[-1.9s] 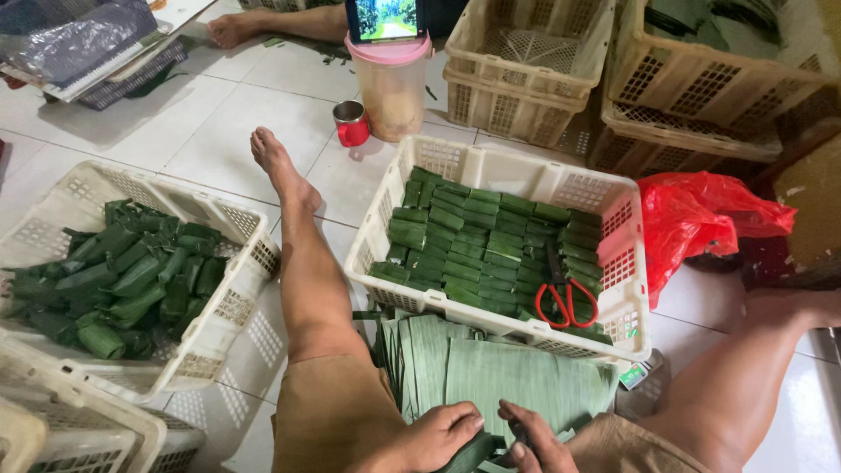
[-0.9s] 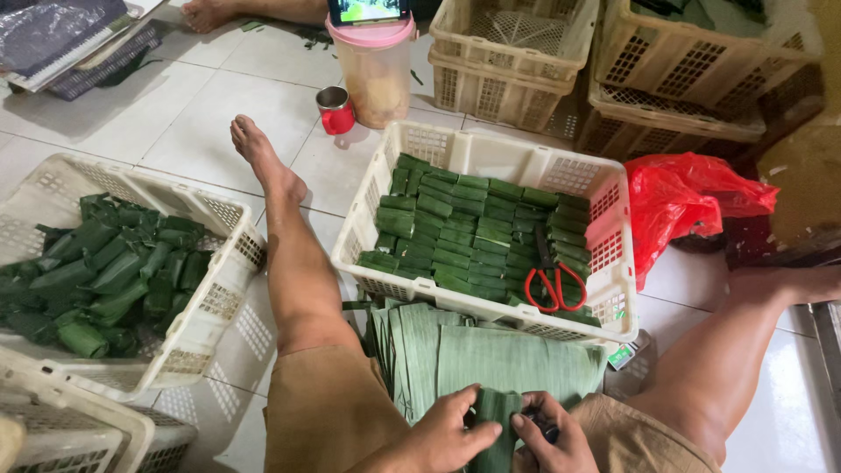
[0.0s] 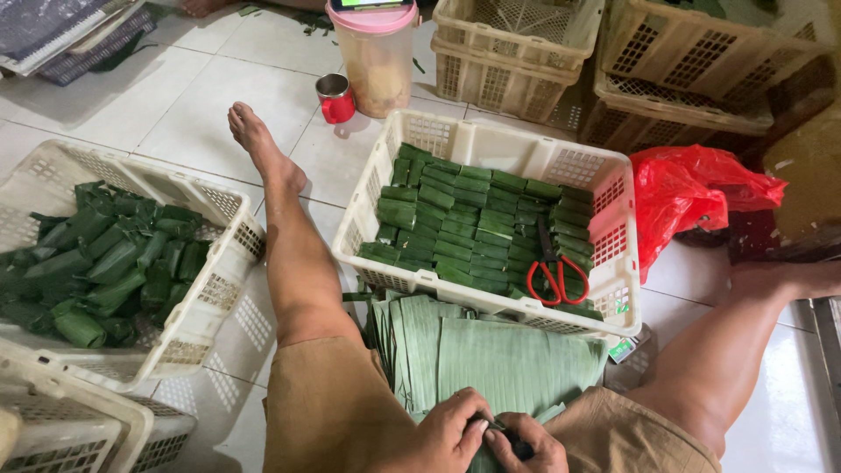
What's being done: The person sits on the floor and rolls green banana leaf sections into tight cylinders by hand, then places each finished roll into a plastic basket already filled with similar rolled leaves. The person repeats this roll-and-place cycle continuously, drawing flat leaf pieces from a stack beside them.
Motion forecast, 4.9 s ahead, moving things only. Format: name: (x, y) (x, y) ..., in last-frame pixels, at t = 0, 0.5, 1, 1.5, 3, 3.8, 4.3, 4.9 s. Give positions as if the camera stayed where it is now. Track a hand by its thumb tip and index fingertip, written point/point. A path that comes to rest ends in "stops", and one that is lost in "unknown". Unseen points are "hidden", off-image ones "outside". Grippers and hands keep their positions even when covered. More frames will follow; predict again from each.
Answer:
folded banana leaf parcel: (485, 456) (483, 448) (484, 455) (472, 434) (320, 307) (57, 203) stops
small dark stapler: (518, 445) (529, 452) (524, 445) (531, 431) (499, 438) (505, 427) (507, 431) (524, 409)
left hand: (478, 425)/(482, 417) (482, 421)/(483, 419) (489, 430)/(479, 428) (476, 388)/(483, 400) (258, 299)/(279, 285) (412, 318)/(399, 315) (425, 326)/(415, 311) (424, 335)/(414, 329)
right hand: (491, 435)/(499, 417) (502, 441)/(500, 428) (500, 434)/(500, 422) (507, 417)/(503, 408) (482, 436)/(494, 406) (492, 430)/(499, 400) (480, 429)/(490, 389) (501, 394)/(503, 380)

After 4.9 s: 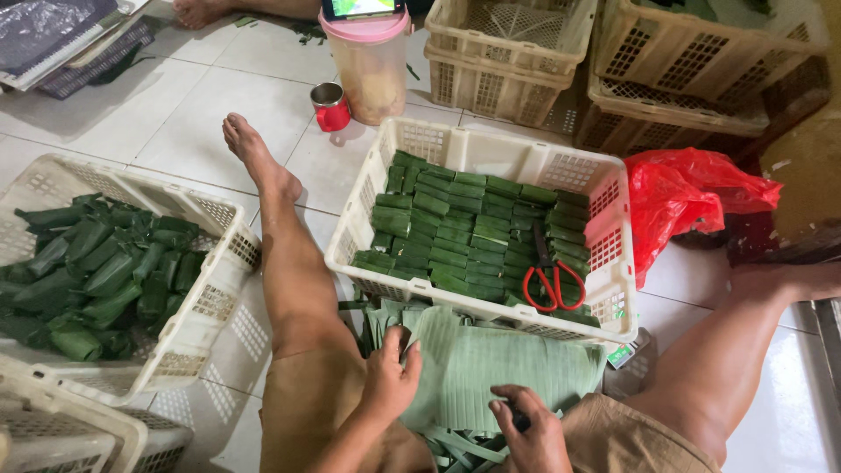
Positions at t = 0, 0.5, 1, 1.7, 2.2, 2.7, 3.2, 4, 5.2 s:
small dark stapler: (518, 419) (502, 397) (570, 247) (548, 251) (530, 253) (529, 329) (529, 413) (510, 437) (530, 398)
narrow banana leaf piece: (428, 364) (464, 384) (464, 357) (450, 289) (465, 327) (471, 368) (490, 376) (464, 415) (493, 386)
small dark green leaf roll: hidden hidden hidden (538, 177) (505, 245) (474, 365) hidden hidden hidden
wide banana leaf wrapper: (520, 368) (520, 368) (520, 368) (520, 368) (520, 368) (520, 368) (520, 368) (520, 368) (468, 382)
left hand: (417, 345)/(407, 339) (463, 366)/(469, 355) (467, 397)/(462, 337) (250, 68)/(244, 76) (377, 228)/(393, 226) (457, 348)/(462, 342) (467, 380)/(484, 375) (468, 411)/(472, 408) (452, 374)/(459, 369)
right hand: (494, 404)/(497, 390) (473, 387)/(487, 394) (560, 242)/(562, 233) (524, 177)/(526, 164) (507, 264)/(512, 231) (512, 385)/(503, 372) (497, 400)/(515, 384) (482, 426)/(482, 405) (504, 390)/(505, 370)

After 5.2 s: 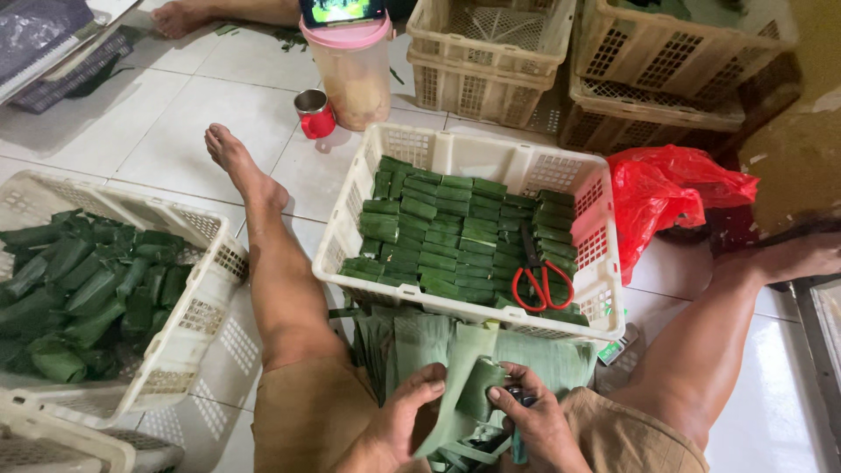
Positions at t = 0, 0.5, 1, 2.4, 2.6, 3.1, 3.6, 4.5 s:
small dark stapler: (520, 401) (513, 417) (488, 428) (517, 411) (505, 405) (515, 429) (517, 429) (522, 431)
wide banana leaf wrapper: (459, 388) (467, 405) (460, 389) (475, 424) (472, 428) (468, 445) (475, 445) (461, 443)
left hand: (442, 381)/(448, 376) (476, 420)/(481, 394) (473, 405)/(469, 376) (475, 430)/(477, 393) (468, 394)/(465, 386) (461, 407)/(466, 402) (470, 419)/(461, 395) (462, 392)/(479, 408)
right hand: (494, 394)/(495, 374) (488, 411)/(485, 409) (461, 431)/(473, 386) (493, 398)/(488, 388) (475, 398)/(474, 387) (489, 413)/(484, 403) (489, 421)/(490, 415) (503, 416)/(496, 410)

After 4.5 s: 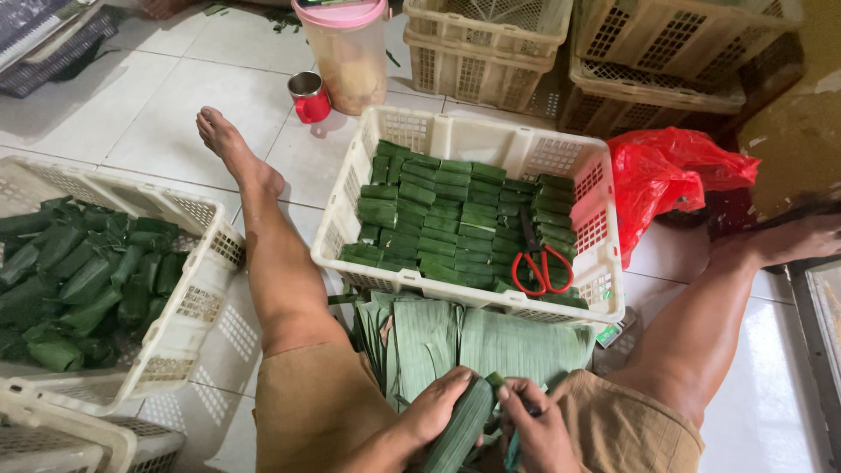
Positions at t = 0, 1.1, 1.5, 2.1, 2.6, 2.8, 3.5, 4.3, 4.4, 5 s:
small dark stapler: (523, 413) (484, 450) (504, 424) (529, 427) (529, 418) (524, 418) (510, 436) (522, 428) (527, 425) (498, 438)
wide banana leaf wrapper: (463, 424) (467, 459) (437, 449) (474, 379) (482, 434) (476, 437) (471, 453) (477, 453) (480, 446) (458, 445)
left hand: (465, 374)/(481, 389) (472, 433)/(463, 430) (462, 406)/(465, 414) (482, 400)/(474, 356) (486, 419)/(481, 410) (474, 407)/(479, 399) (475, 423)/(471, 403) (482, 413)/(477, 417) (476, 399)/(482, 412) (470, 402)/(470, 410)
right hand: (505, 398)/(498, 392) (480, 463)/(487, 429) (491, 437)/(490, 395) (510, 421)/(512, 398) (505, 419)/(507, 403) (498, 412)/(502, 409) (483, 430)/(485, 420) (496, 417)/(497, 414) (503, 408)/(501, 408) (482, 452)/(491, 400)

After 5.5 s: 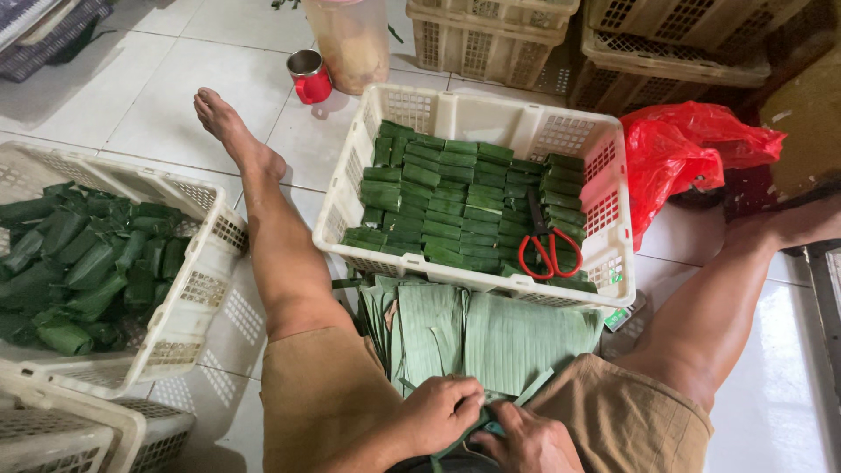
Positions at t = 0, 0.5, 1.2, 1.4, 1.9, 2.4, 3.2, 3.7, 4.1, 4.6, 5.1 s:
small dark stapler: (490, 431) (489, 415) (503, 410) (504, 408) (505, 402) (476, 344) (503, 346) (521, 364) (480, 391) (572, 246) hidden
wide banana leaf wrapper: (460, 440) (426, 385) hidden hidden hidden hidden hidden hidden hidden hidden hidden
pale banana leaf sheet: (430, 330) (430, 330) (430, 330) (430, 330) (422, 328) (427, 340) (460, 333) (474, 360) (507, 334) (523, 333) (523, 333)
narrow banana leaf strip: hidden hidden hidden hidden hidden (404, 399) (408, 343) (426, 341) (448, 387) (447, 335) (444, 326)
left hand: (480, 400)/(478, 400) (419, 350)/(432, 355) (408, 327)/(397, 324) (416, 321)/(400, 322) (404, 315)/(397, 320) (412, 324)/(413, 308) (399, 324)/(404, 309) (445, 335)/(437, 333) (464, 345)/(460, 359) (441, 326)/(432, 342) (440, 323)/(435, 337)
right hand: (479, 438)/(493, 403) (476, 424)/(486, 393) (494, 408)/(493, 370) (495, 403)/(493, 365) (485, 396)/(495, 376) (448, 342)/(453, 334) (481, 338)/(483, 333) (499, 354)/(502, 345) (469, 379)/(470, 346) (557, 244)/(558, 237) (542, 244)/(554, 236)

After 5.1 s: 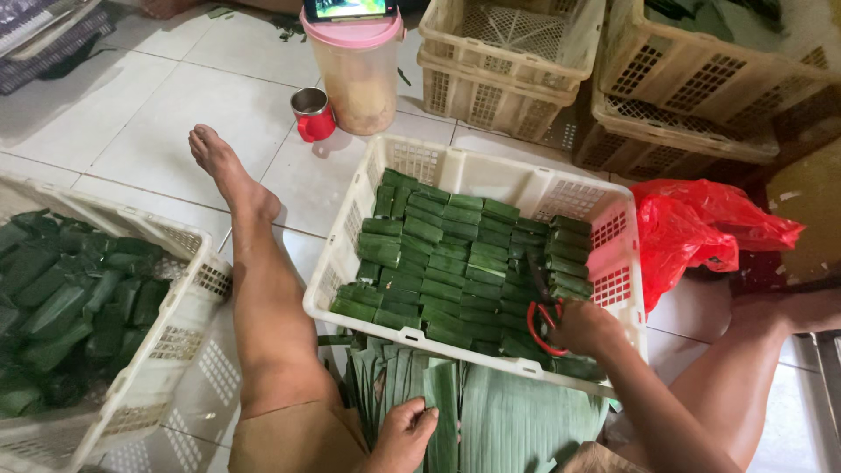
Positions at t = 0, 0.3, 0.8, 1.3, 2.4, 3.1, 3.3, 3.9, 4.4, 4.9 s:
red-handled scissors: (545, 306) (558, 298) (554, 281) stops
narrow banana leaf strip: (442, 414) (441, 408) (443, 409) (445, 413) outside outside outside outside (537, 443) (519, 444)
small dark green leaf roll: hidden hidden (555, 312) (556, 317) (455, 462) hidden hidden hidden hidden hidden
left hand: (438, 410)/(431, 426) (439, 405)/(433, 418) (440, 405)/(431, 419) (441, 412)/(425, 426) (447, 444)/(444, 447) outside outside outside (475, 435)/(465, 447) (487, 431)/(476, 432)
right hand: (553, 330)/(565, 320) (588, 295)/(581, 282) (568, 315)/(566, 315) (565, 341)/(557, 321) outside outside outside outside (531, 435)/(535, 416) (522, 439)/(520, 421)

